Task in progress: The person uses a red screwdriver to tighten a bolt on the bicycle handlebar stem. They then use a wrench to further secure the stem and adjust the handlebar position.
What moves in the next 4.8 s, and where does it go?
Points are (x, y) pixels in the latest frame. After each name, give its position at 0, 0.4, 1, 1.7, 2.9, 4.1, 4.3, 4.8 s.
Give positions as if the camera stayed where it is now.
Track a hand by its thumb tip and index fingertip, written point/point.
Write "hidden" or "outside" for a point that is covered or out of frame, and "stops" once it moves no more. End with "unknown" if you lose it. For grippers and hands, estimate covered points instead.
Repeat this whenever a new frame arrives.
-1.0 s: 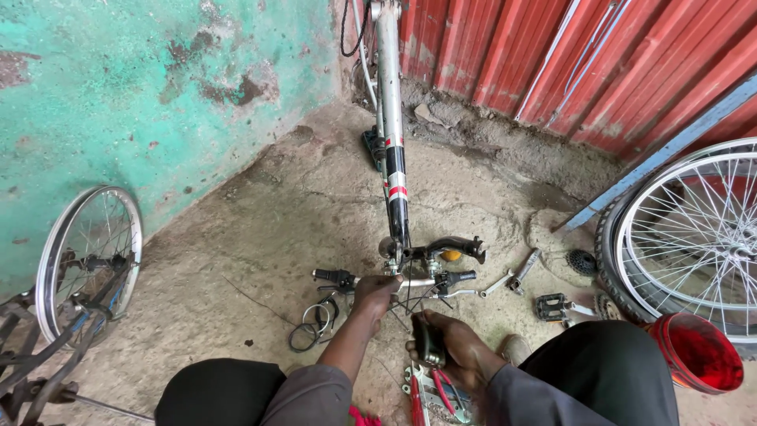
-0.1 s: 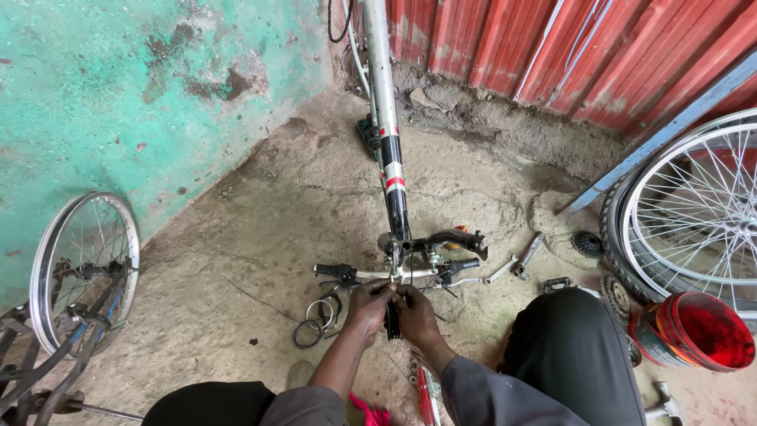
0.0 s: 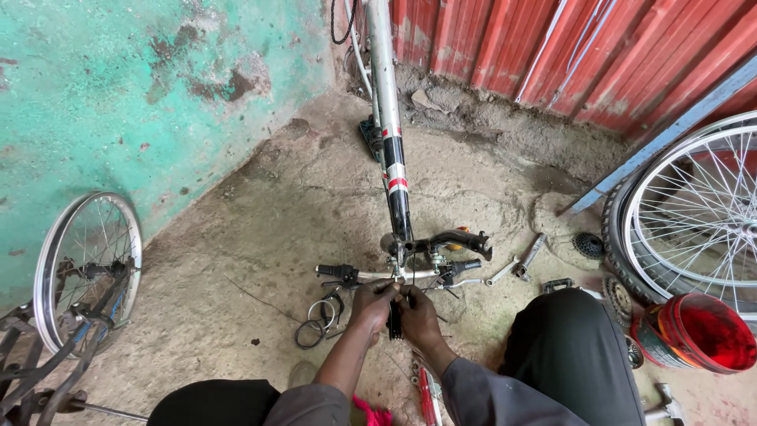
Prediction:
left hand: (399, 287)/(401, 283) (400, 290)/(397, 287) (397, 284)/(398, 283) (397, 287)/(393, 287) (388, 291)/(388, 300) (400, 300)/(395, 290) (396, 300)/(392, 296) (381, 299)/(383, 296)
right hand: (395, 302)/(389, 297) (400, 300)/(394, 293) (403, 295)/(395, 288) (383, 320)/(409, 301) (404, 308)/(399, 306) (409, 302)/(392, 304) (408, 308)/(394, 313) (393, 315)/(398, 313)

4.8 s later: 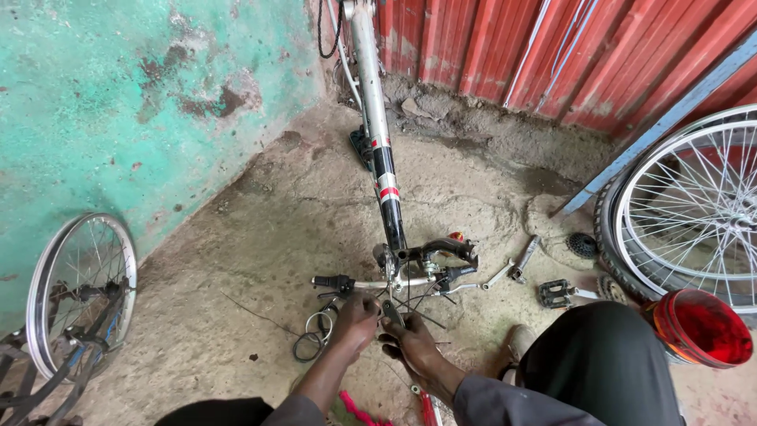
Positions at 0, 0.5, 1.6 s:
black folding hex key multi-tool: (394, 318) (392, 329) (386, 342)
right hand: (387, 322)/(393, 320) (401, 315)/(391, 315) (382, 322)/(389, 319)

